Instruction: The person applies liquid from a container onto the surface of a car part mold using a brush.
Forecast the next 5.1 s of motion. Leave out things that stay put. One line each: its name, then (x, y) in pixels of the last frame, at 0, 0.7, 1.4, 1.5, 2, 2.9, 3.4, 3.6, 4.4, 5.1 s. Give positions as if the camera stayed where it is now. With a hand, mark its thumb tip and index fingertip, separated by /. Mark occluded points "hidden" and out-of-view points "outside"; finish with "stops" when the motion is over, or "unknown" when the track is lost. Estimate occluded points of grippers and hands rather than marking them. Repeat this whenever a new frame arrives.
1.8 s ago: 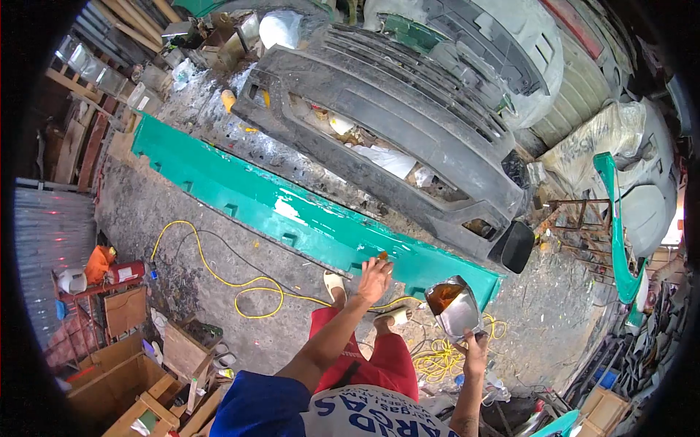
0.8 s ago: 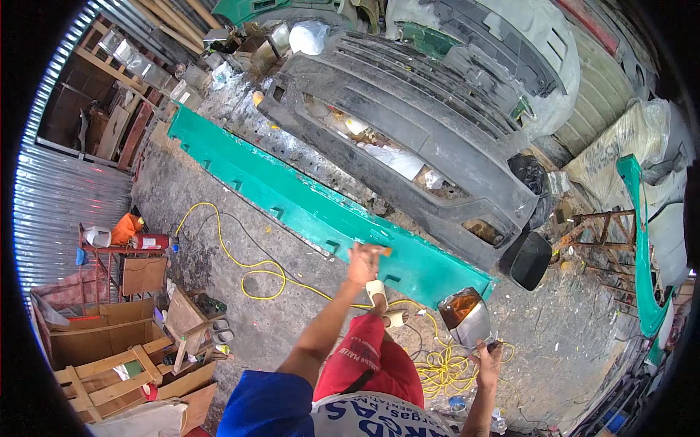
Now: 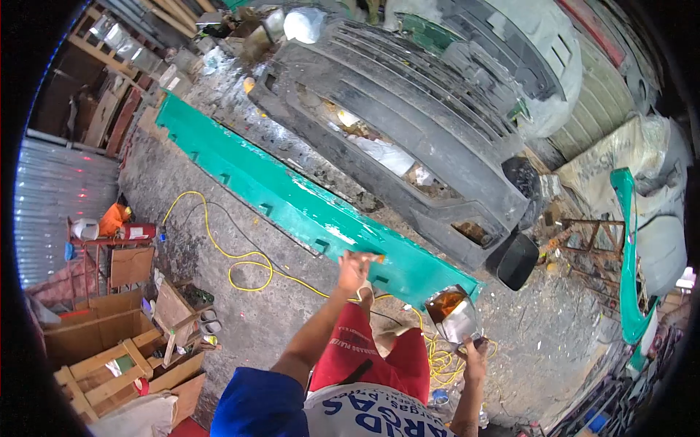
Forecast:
small paintbrush with pale handle: (371, 258) (397, 273) (466, 317) (458, 310) (379, 265) (478, 320) (453, 302) (459, 307) (457, 309) (441, 295)
cut-open metal can of amber liquid: (453, 315) (483, 321) (479, 318) (475, 314) (492, 319) (491, 320) (492, 317) (491, 316) (498, 318) (501, 317)
left hand: (368, 262)/(372, 258) (405, 283)/(406, 274) (461, 318)/(466, 314) (449, 310)/(453, 306) (379, 267)/(379, 262) (473, 322)/(477, 318) (446, 303)/(447, 300) (451, 308)/(453, 306) (450, 314)/(452, 309) (439, 304)/(441, 298)
right hand: (466, 337)/(471, 334) (497, 341)/(506, 336) (484, 332)/(490, 326) (483, 330)/(490, 327) (504, 335)/(511, 330) (500, 336)/(509, 329) (502, 331)/(510, 325) (501, 332)/(510, 327) (509, 333)/(515, 327) (511, 332)/(516, 326)

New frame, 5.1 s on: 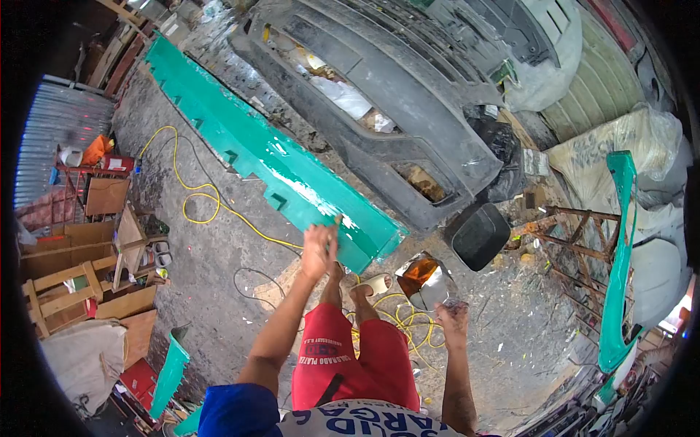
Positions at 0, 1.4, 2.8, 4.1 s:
small paintbrush with pale handle: (335, 225) (383, 230) (380, 226) (330, 199)
cut-open metal can of amber liquid: (427, 283) (426, 282) (422, 281) (424, 266)
left hand: (331, 237)/(334, 229) (373, 235)/(377, 231) (369, 221)/(371, 224) (325, 211)/(326, 203)
right hand: (437, 307)/(449, 303) (437, 305)/(449, 305) (434, 304)/(446, 302) (439, 288)/(453, 287)

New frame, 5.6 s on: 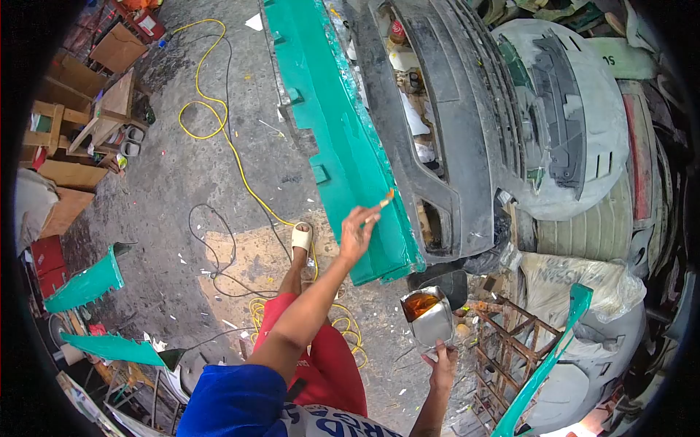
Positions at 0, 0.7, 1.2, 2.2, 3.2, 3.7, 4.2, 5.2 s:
small paintbrush with pale handle: (382, 203) (372, 178) (352, 125) (360, 149) (384, 203) (352, 121) (404, 263) (383, 232)
cut-open metal can of amber liquid: (429, 317) (429, 316) (424, 310) (388, 226) (423, 318) (437, 336) (444, 348) (447, 350)
left hand: (377, 218)/(378, 208) (368, 178)/(369, 176) (345, 126)/(347, 122) (348, 147)/(352, 146) (374, 212)/(381, 203) (345, 126)/(350, 118) (385, 279)/(403, 271) (377, 233)/(381, 230)
right hand: (440, 342)/(443, 344) (440, 340)/(443, 343) (433, 336)/(439, 340) (394, 255)/(405, 261) (433, 348)/(436, 348) (445, 365)/(450, 364) (449, 378)/(451, 376) (452, 380)/(455, 376)

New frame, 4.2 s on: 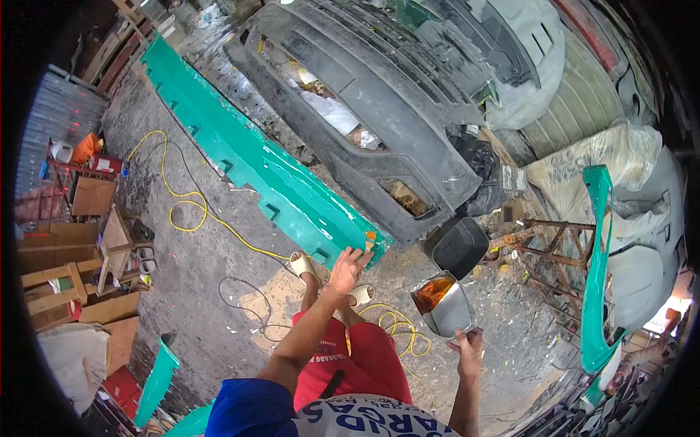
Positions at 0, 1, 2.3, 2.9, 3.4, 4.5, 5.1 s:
small paintbrush with pale handle: (367, 245) (331, 229) (278, 178) (256, 154) (225, 134) (347, 226) (338, 229)
cut-open metal can of amber liquid: (442, 305) (444, 306) (364, 263) (372, 272) (387, 288) (445, 325) (450, 325)
left hand: (359, 266)/(370, 253) (326, 233)/(329, 229) (281, 191)/(287, 188) (259, 164)/(264, 162) (225, 132)/(230, 132) (341, 226)/(343, 223) (341, 249)/(345, 243)
right hand: (458, 333)/(465, 330) (460, 334)/(470, 328) (378, 296)/(395, 294) (385, 308)/(400, 310) (399, 324)/(413, 325) (460, 357)/(468, 351) (467, 354)/(473, 349)

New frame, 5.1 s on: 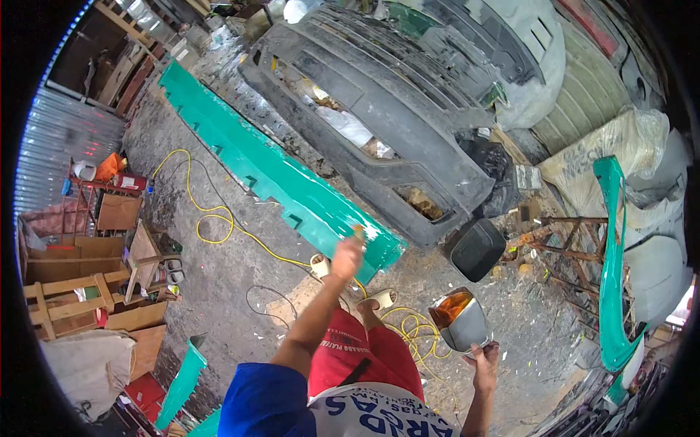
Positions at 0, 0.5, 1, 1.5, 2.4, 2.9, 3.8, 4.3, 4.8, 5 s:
small paintbrush with pale handle: (357, 235) (303, 198) (329, 230) (241, 150) (364, 262) (361, 262) (384, 250) (318, 202) (255, 154) (224, 138)
cut-open metal can of amber liquid: (460, 320) (444, 307) (401, 277) (387, 274) (453, 325) (457, 323) (455, 312) (441, 301) (375, 252) (344, 229)
left hand: (359, 253)/(363, 248) (294, 199)/(299, 195) (326, 231)/(332, 225) (236, 151)/(239, 150) (359, 264)/(362, 259) (351, 259)/(356, 257) (383, 263)/(385, 253) (316, 204)/(318, 200) (250, 156)/(252, 153) (226, 142)/(229, 136)
right hand: (476, 347)/(484, 343) (461, 336)/(470, 329) (415, 306)/(430, 304) (395, 305)/(412, 304) (467, 354)/(473, 350) (471, 350)/(478, 343) (475, 337)/(482, 331) (464, 326)/(469, 318) (389, 276)/(405, 270) (353, 253)/(371, 247)

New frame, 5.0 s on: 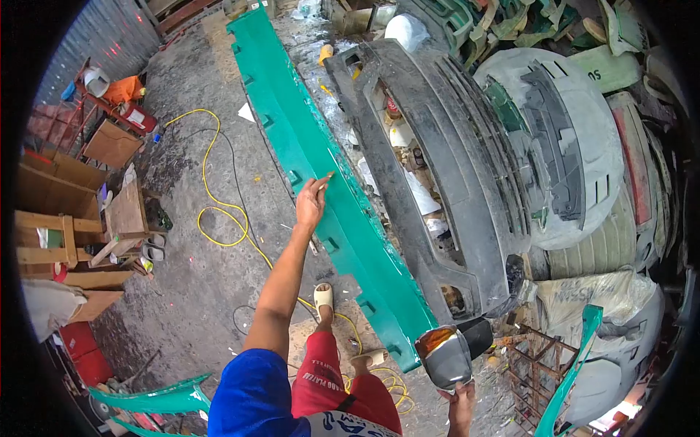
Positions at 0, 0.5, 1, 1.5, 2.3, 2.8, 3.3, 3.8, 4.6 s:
small paintbrush with pale handle: (324, 181) (367, 251) (300, 147) (358, 250) (378, 286) (321, 181) (289, 128) (315, 170) (284, 120)
cut-open metal can of amber liquid: (445, 356) (434, 338) (424, 338) (428, 339) (438, 354) (402, 287) (377, 257) (382, 253) (329, 181)
left hand: (326, 190)/(331, 183) (365, 253)/(374, 251) (302, 148)/(305, 147) (357, 251)/(363, 252) (380, 288)/(385, 286) (319, 180)/(322, 178) (288, 127)/(292, 126) (313, 173)/(322, 172) (282, 134)/(291, 127)
right hand: (460, 385)/(462, 375) (449, 369)/(453, 363) (440, 368)/(443, 364) (444, 369)/(447, 365) (450, 382)/(456, 379) (416, 319)/(421, 316) (392, 290)/(400, 289) (397, 285)/(408, 286) (333, 200)/(344, 209)

